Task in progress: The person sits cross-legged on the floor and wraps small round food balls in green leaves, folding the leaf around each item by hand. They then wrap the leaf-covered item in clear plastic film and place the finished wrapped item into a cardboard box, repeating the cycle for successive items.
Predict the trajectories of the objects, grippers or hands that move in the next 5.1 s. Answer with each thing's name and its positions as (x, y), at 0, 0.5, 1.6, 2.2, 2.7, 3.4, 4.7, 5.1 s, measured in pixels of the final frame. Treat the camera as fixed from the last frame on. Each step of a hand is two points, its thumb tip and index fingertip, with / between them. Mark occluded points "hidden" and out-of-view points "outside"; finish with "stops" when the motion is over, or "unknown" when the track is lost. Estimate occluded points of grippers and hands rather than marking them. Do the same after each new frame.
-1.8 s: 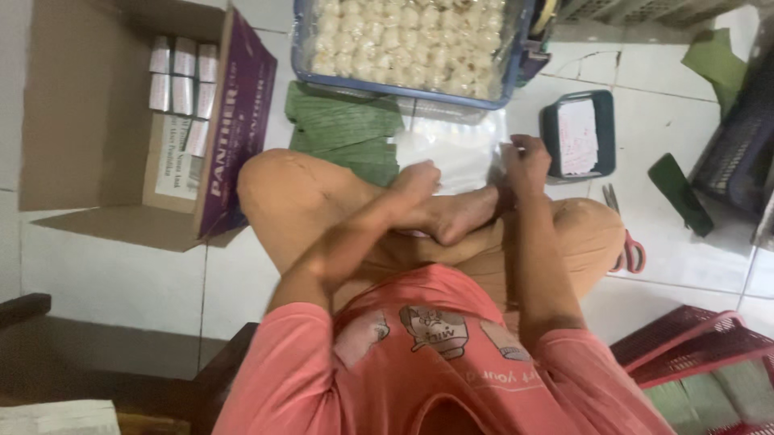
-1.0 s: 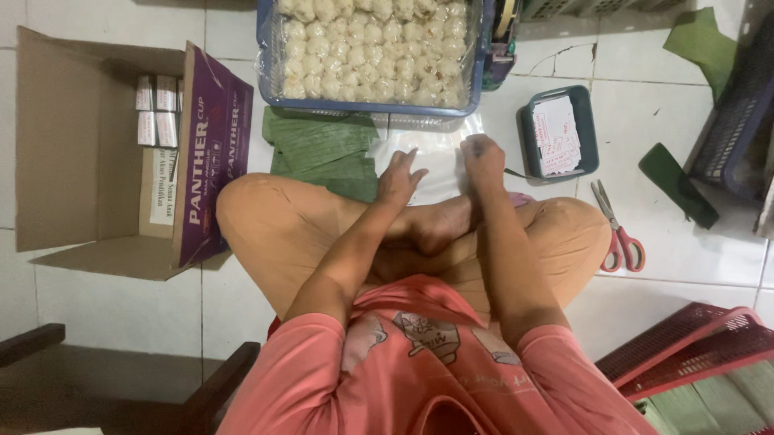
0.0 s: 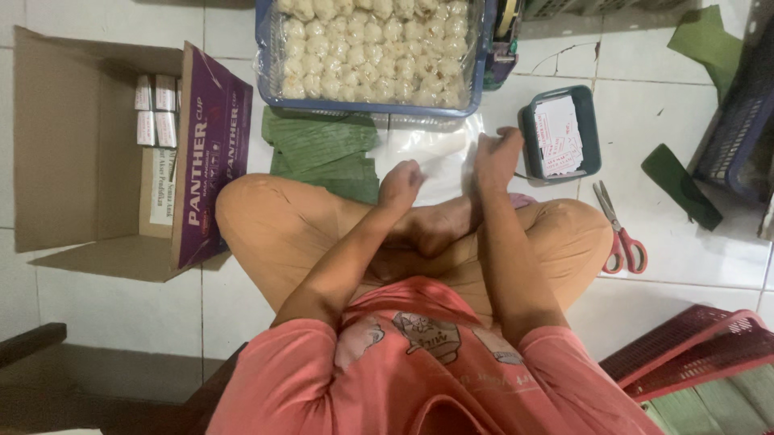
pale round food ball: hidden outside hidden (428, 108) (408, 143) (375, 181) (396, 152) (387, 164)
clear plastic sheet: (433, 160) (404, 173) outside (413, 125) (345, 145) (355, 182) (389, 133) (372, 145)
left hand: (423, 175)/(414, 175) (381, 160)/(381, 155) (466, 17)/(464, 26) (420, 116)/(413, 105) (348, 142)/(340, 148) (343, 141)/(367, 117) (403, 145)/(404, 129) (381, 153)/(389, 142)
right hand: (481, 134)/(500, 129) (419, 182)/(420, 182) (409, 174)/(406, 170) (429, 138)/(451, 106) (412, 157)/(416, 133) (372, 201)/(381, 171) (399, 162)/(401, 141) (393, 158)/(405, 130)

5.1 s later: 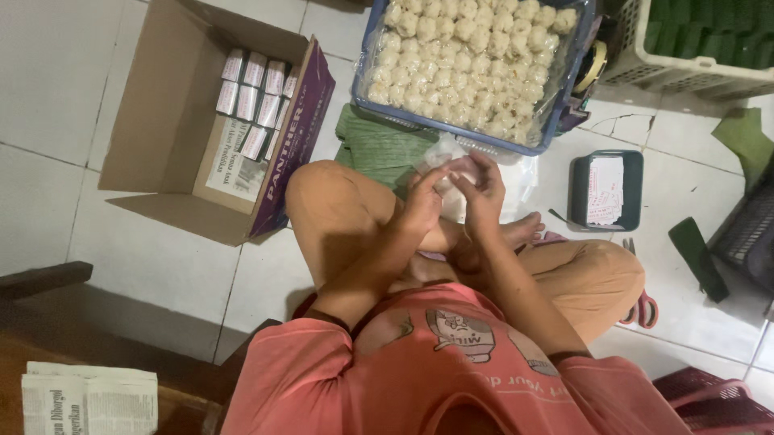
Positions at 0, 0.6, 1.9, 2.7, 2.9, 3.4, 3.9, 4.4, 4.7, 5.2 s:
green leaf wrapper: hidden hidden (424, 166) (475, 150) (474, 147) (459, 164) (475, 189) (480, 179) (478, 175) (452, 167)
clear plastic sheet: (445, 162) (433, 176) (462, 169) hidden hidden hidden hidden hidden hidden hidden
clear plastic sheet: hidden hidden hidden hidden hidden hidden (465, 190) (465, 190) (462, 181) (431, 168)
left hand: (442, 170)/(451, 161) (425, 160)/(421, 148) (426, 126)/(454, 146) (462, 148)/(457, 136) (476, 165)/(467, 134) (458, 166)/(453, 139) (449, 162)/(443, 159) (455, 159)/(443, 154) (451, 145)/(450, 144) (421, 153)/(428, 156)
right hand: (455, 177)/(471, 154) (439, 175)/(440, 166) (465, 171)/(471, 159) (467, 176)/(470, 161) (482, 163)/(514, 141) (467, 173)/(474, 159) (478, 189)/(492, 176) (481, 178)/(491, 168) (480, 174)/(493, 171) (464, 169)/(474, 162)

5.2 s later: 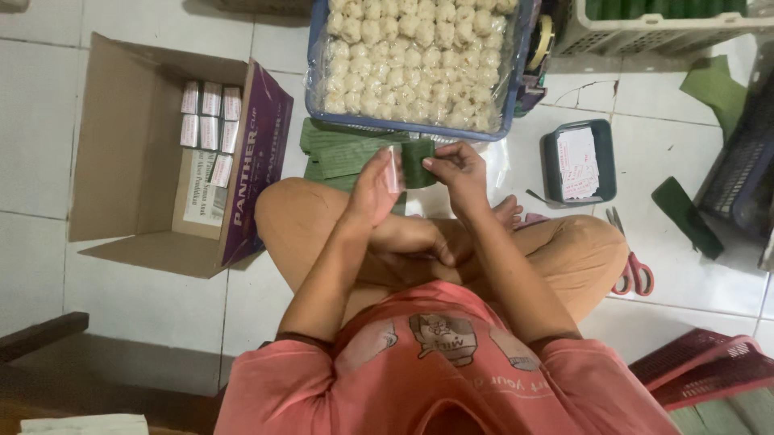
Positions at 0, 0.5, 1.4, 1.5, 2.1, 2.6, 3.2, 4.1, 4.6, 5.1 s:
green leaf wrapper: (418, 164) (434, 156) (444, 168) (435, 167) (404, 169) (392, 166) (430, 173) (451, 152) (419, 157) (421, 168)
clear plastic sheet: (399, 168) (434, 156) (442, 169) (433, 167) (405, 168) (393, 165) (430, 174) (449, 153) (420, 156) (424, 166)
white paper label with red print: hidden hidden hidden hidden (434, 159) (401, 166) hidden hidden hidden hidden
left hand: (385, 155)/(393, 157) (439, 159)/(431, 133) (451, 167)/(441, 141) (446, 166)/(433, 139) (410, 171)/(394, 134) (408, 158)/(388, 136) (422, 161)/(421, 157) (448, 164)/(443, 158) (423, 170)/(417, 164) (416, 179)/(413, 166)
right hand: (431, 164)/(440, 155) (452, 158)/(452, 151) (572, 154)/(573, 153) (580, 148)/(579, 149) (442, 160)/(446, 149) (411, 183)/(414, 158) (527, 106)/(535, 95) (532, 98)/(536, 99) (503, 128)/(497, 124) (424, 183)/(428, 148)

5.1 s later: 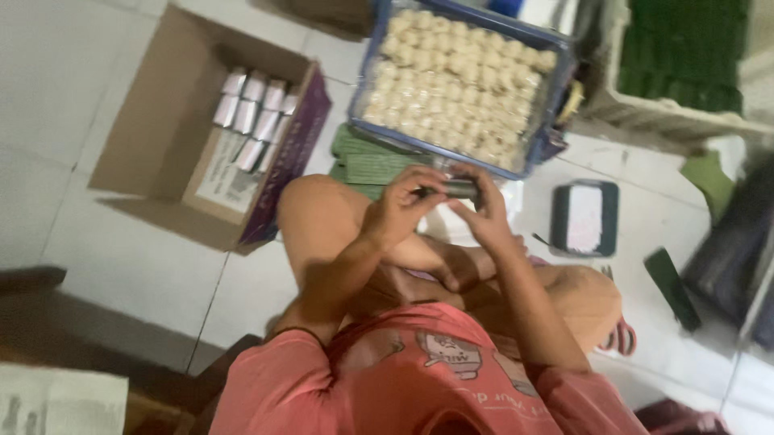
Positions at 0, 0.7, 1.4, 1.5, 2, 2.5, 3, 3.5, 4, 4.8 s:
pale round food ball: (545, 60) (545, 60) (545, 60) (545, 60) (545, 60) (545, 60) (545, 60) (545, 60) (545, 60) (503, 125)
green leaf wrapper: (450, 188) (238, 122) (240, 145) (238, 145) (231, 146) stops
clear plastic sheet: (450, 188) (246, 123) hidden hidden hidden hidden hidden hidden hidden hidden
clear plastic sheet: hidden hidden hidden hidden (456, 213) (456, 213) (461, 219) (475, 229) outside (503, 125)
white paper label with red print: hidden (238, 122) (240, 145) (238, 145) (231, 146) stops
left hand: (443, 198)/(443, 185) (252, 129)/(238, 114) (266, 152)/(233, 136) (250, 140)/(233, 133) (446, 199)/(443, 182) (437, 197)/(438, 193) (455, 221)/(452, 179) (443, 239)/(441, 237) (516, 43)/(547, 5) (512, 123)/(509, 109)
right hand: (448, 204)/(457, 173) (286, 207)/(271, 162) (297, 219)/(279, 182) (320, 223)/(304, 191) (483, 223)/(493, 221) (478, 208)/(478, 205) (482, 207)/(477, 208) (505, 196)/(503, 197) (509, 183)/(491, 177) (491, 185)/(482, 178)

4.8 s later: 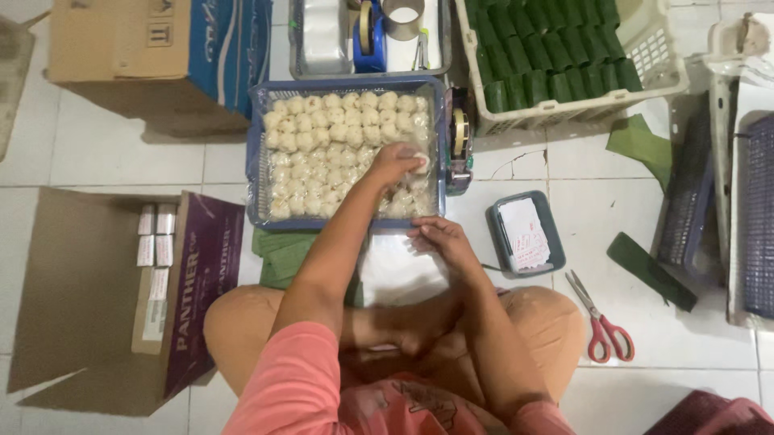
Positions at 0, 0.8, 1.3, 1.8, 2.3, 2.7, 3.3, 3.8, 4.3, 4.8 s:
pale round food ball: (418, 163) (359, 250) (344, 253) (337, 237) (356, 244) (369, 248) (385, 254) (416, 229) (350, 255) hidden
green leaf wrapper: hidden hidden hidden hidden hidden hidden (314, 235) (300, 245) (325, 270) (371, 235)
clear plastic sheet: (416, 166) (374, 242) (352, 244) (344, 237) (380, 237) (379, 248) (377, 254) (406, 230) (350, 258) hidden
left hand: (424, 161)/(418, 147) (345, 243)/(355, 210) (310, 237)/(348, 221) (357, 243)/(336, 220) (382, 243)/(369, 221) (375, 241)/(371, 235) (298, 234)/(296, 224) (299, 230)/(295, 228) (308, 243)/(362, 225) (373, 239)/(362, 218)
right hand: (425, 229)/(415, 223) (358, 265)/(371, 246) (353, 274)/(352, 257) (378, 249)/(378, 226) (386, 256)/(390, 236) (375, 265)/(396, 230) (387, 261)/(386, 250) (420, 232)/(420, 222) (360, 256)/(364, 240) (373, 254)/(377, 237)

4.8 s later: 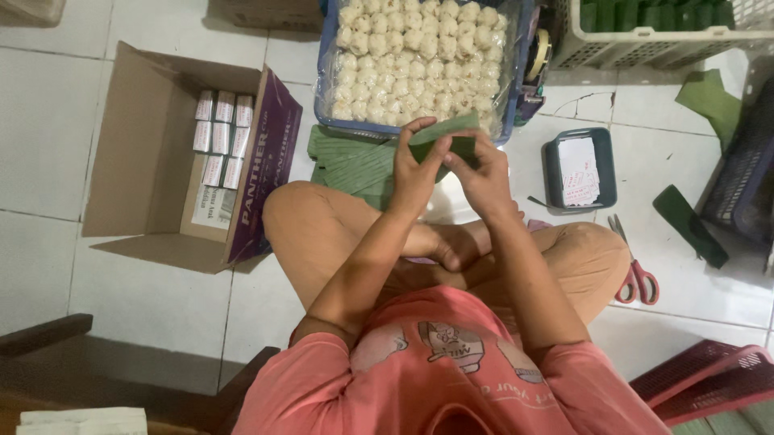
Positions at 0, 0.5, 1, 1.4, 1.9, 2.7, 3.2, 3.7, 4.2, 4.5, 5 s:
green leaf wrapper: (443, 138) (418, 158) (426, 195) (465, 178) (464, 180) (457, 175) (457, 173) (429, 168) (432, 166) (436, 172) (436, 170)
clear plastic sheet: hidden hidden (456, 180) (456, 180) (456, 180) (451, 180) (443, 179) (413, 160) (436, 159) (444, 161) (444, 161)
left hand: (445, 142)/(433, 123) (412, 164)/(400, 130) (427, 186)/(415, 178) (438, 167)/(417, 154) (432, 161)/(427, 154) (436, 166)/(434, 168) (420, 161)/(415, 164) (387, 141)/(406, 157) (438, 170)/(433, 135) (441, 172)/(441, 134) (446, 172)/(435, 132)
right hand: (444, 156)/(449, 141) (420, 172)/(429, 156) (430, 194)/(439, 188) (470, 179)/(482, 168) (468, 180)/(472, 175) (459, 176)/(468, 169) (458, 174)/(471, 161) (439, 172)/(451, 159) (444, 171)/(453, 158) (446, 177)/(457, 161) (457, 174)/(455, 169)

